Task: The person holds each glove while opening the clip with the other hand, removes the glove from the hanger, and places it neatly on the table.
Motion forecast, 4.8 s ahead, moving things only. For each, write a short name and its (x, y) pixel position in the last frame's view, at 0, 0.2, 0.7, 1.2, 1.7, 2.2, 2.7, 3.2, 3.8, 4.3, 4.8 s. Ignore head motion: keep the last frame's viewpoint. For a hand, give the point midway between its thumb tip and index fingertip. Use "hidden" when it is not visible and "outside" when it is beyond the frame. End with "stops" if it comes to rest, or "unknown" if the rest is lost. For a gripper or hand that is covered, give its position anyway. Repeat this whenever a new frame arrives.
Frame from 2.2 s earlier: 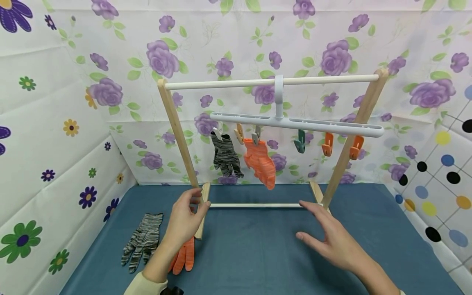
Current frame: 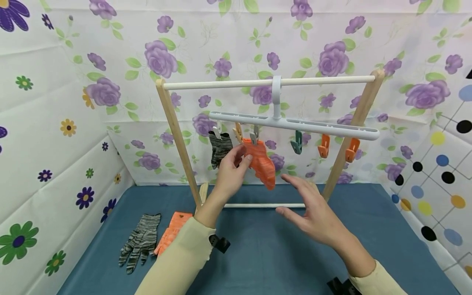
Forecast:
orange knit glove: (261, 162) (263, 163) (266, 168) (266, 169) (265, 174) (267, 176) (266, 176) (266, 176) (267, 178) (268, 181) (268, 182)
left hand: (246, 149) (249, 150) (252, 158) (254, 161) (255, 162) (256, 163) (255, 162) (255, 163) (255, 165) (254, 169) (254, 169)
right hand: (276, 191) (274, 188) (270, 176) (265, 160) (259, 142) (254, 138) stops

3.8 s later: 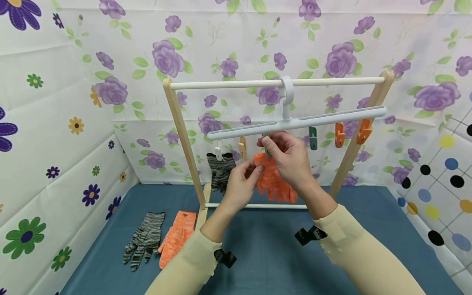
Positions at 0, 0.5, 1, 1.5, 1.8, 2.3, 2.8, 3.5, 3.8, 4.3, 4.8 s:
orange knit glove: (272, 179) (273, 182) (273, 182) (274, 185) (274, 187) (271, 187) (268, 197) (255, 208) (253, 209) (247, 210) (240, 212)
left hand: (260, 166) (259, 169) (259, 170) (259, 171) (259, 174) (259, 177) (257, 187) (244, 197) (241, 198) (236, 198) (231, 198)

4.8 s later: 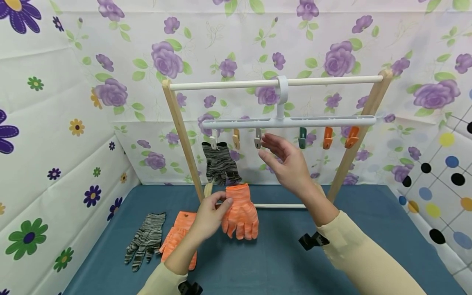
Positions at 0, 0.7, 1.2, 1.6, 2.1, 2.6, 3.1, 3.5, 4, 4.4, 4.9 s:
orange knit glove: (240, 212) (231, 220) (225, 228) (222, 235) (222, 239) (222, 242) stops
left hand: (231, 198) (222, 200) (218, 206) (218, 212) (218, 217) (218, 216) (218, 216) (218, 218) (215, 207) (213, 194) (210, 179)
right hand: (259, 144) (267, 162) (275, 181) (281, 198) (284, 212) (285, 219) (286, 220) (285, 219) (282, 215) (280, 211) (276, 207)

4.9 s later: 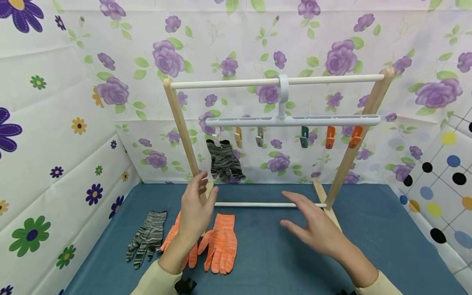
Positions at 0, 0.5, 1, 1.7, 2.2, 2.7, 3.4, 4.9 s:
gray striped glove: (224, 161) (224, 161) (225, 162) (227, 166) (228, 171) (226, 176) (226, 187) (226, 193)
left hand: (211, 178) (210, 159) (210, 150) (214, 155) (215, 167) (218, 168) (220, 174) (223, 177)
right hand: (277, 205) (273, 203) (273, 202) (259, 195) (241, 182) (224, 164) (218, 152) (213, 147)

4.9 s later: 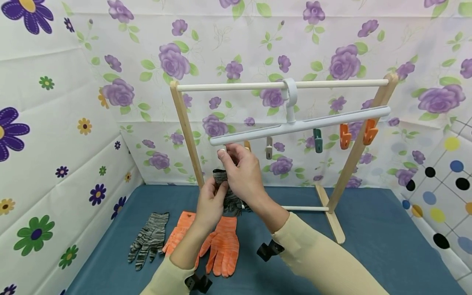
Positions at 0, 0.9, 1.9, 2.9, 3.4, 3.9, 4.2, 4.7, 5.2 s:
gray striped glove: (229, 195) (229, 201) (221, 198) (219, 198) (220, 199) (220, 200) (219, 201) (220, 204) (230, 212)
white hanger with colored clips: (291, 126) (291, 126) (282, 122) stops
left hand: (226, 178) (220, 189) (212, 186) (210, 186) (210, 187) (209, 187) (209, 189) (211, 191) (221, 201)
right hand: (217, 149) (218, 149) (217, 150) (225, 152) (233, 154) (242, 164) (251, 174) (269, 188) (289, 203)

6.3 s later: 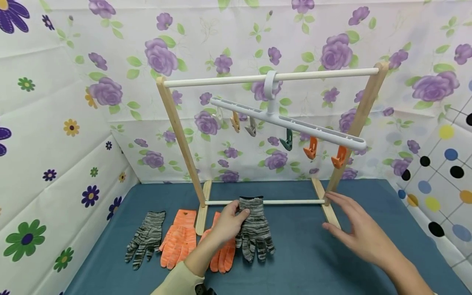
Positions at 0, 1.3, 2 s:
gray striped glove: (254, 229) (257, 240) (257, 241)
right hand: (318, 207) (329, 209) (333, 208)

